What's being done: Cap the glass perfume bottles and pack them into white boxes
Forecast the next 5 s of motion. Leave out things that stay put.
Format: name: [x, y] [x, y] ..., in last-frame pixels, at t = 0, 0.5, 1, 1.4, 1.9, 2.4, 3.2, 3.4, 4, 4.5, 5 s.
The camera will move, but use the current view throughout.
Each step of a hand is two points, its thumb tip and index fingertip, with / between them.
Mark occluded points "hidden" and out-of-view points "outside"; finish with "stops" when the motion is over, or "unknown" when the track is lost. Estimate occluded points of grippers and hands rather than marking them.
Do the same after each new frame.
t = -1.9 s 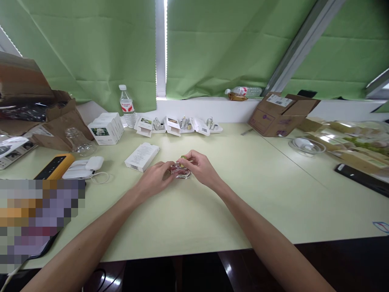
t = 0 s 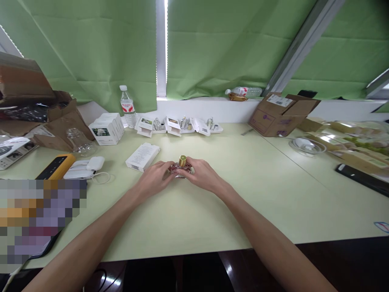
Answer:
round glass perfume bottle with pink contents: [181, 171] [182, 168] [184, 166] [185, 166] [185, 166] [184, 167] [190, 159] stops
gold perfume cap: [182, 161] [185, 158] [187, 156] [187, 156] [188, 156] [187, 157] [195, 151] [196, 149] [200, 148] stops
white perfume box: [143, 157] [143, 157] [146, 156] [146, 156] [161, 161] [166, 162] [171, 164] [174, 167] stops
left hand: [176, 172]/[177, 168] [169, 166]/[167, 155] [156, 165]/[145, 153] [152, 162]/[141, 155] [164, 171]/[155, 158] [167, 170]/[160, 156] [170, 176]/[166, 155] [173, 179]/[169, 156] [174, 182]/[173, 157] stops
right hand: [179, 171]/[185, 171] [181, 167]/[188, 169] [184, 165]/[191, 168] [184, 165]/[191, 168] [184, 165]/[191, 167] [182, 166]/[189, 168] [188, 158]/[194, 161] [190, 157]/[195, 160] [192, 155]/[192, 156] [192, 154]/[192, 155] [194, 150]/[191, 153]

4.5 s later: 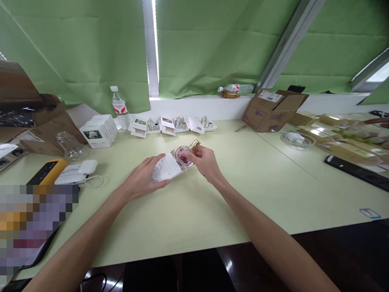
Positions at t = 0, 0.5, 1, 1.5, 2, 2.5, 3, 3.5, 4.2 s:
round glass perfume bottle with pink contents: [185, 157] [184, 157] [190, 155] [189, 155] [185, 158] [179, 166] [173, 177] [172, 188] [180, 164]
gold perfume cap: [194, 144] [194, 145] [201, 143] [200, 142] [195, 143] [187, 148] [179, 160] [175, 169] [195, 146]
white perfume box: [166, 168] [167, 169] [170, 168] [169, 167] [166, 162] [161, 161] [159, 161] stops
left hand: [167, 181]/[166, 156] [167, 181]/[167, 156] [166, 181]/[168, 156] [166, 178]/[168, 155] [170, 178]/[162, 149] [163, 166]/[158, 143] [159, 169]/[165, 155] [160, 170]/[160, 161] [160, 170]/[164, 168]
right hand: [185, 152]/[185, 154] [186, 149]/[184, 152] [192, 145]/[188, 150] [193, 145]/[185, 152] [191, 146]/[181, 154] [183, 158]/[174, 156] [176, 173]/[168, 168] [171, 188]/[165, 181] [188, 157]/[180, 153]

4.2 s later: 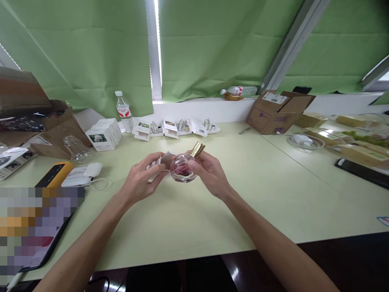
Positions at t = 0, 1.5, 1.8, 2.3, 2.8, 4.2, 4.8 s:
round glass perfume bottle with pink contents: [183, 168] [175, 162] [175, 163] [177, 166] [180, 167] hidden hidden
gold perfume cap: [198, 150] [191, 156] [189, 157] [186, 161] [184, 162] hidden hidden
white perfume box: [160, 165] [167, 168] stops
left hand: [163, 174]/[167, 171] [167, 176]/[168, 166] [167, 176]/[168, 167] [171, 175]/[166, 162] [172, 177]/[163, 172] [170, 179]/[164, 171] [169, 173]/[165, 169]
right hand: [191, 162]/[183, 157] [182, 168]/[181, 157] [181, 169]/[179, 159] [179, 171]/[179, 163] [180, 169]/[182, 168] [182, 173]/[170, 170] [183, 168]/[173, 163]

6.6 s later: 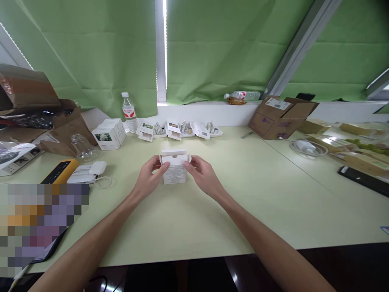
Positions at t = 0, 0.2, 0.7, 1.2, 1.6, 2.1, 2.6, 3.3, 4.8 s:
right hand: [186, 163]/[183, 162] [185, 164]/[182, 166] [184, 165]/[182, 167] [184, 164]/[180, 167] [183, 165]/[180, 169] [184, 162]/[182, 170] [184, 163]/[178, 167] stops

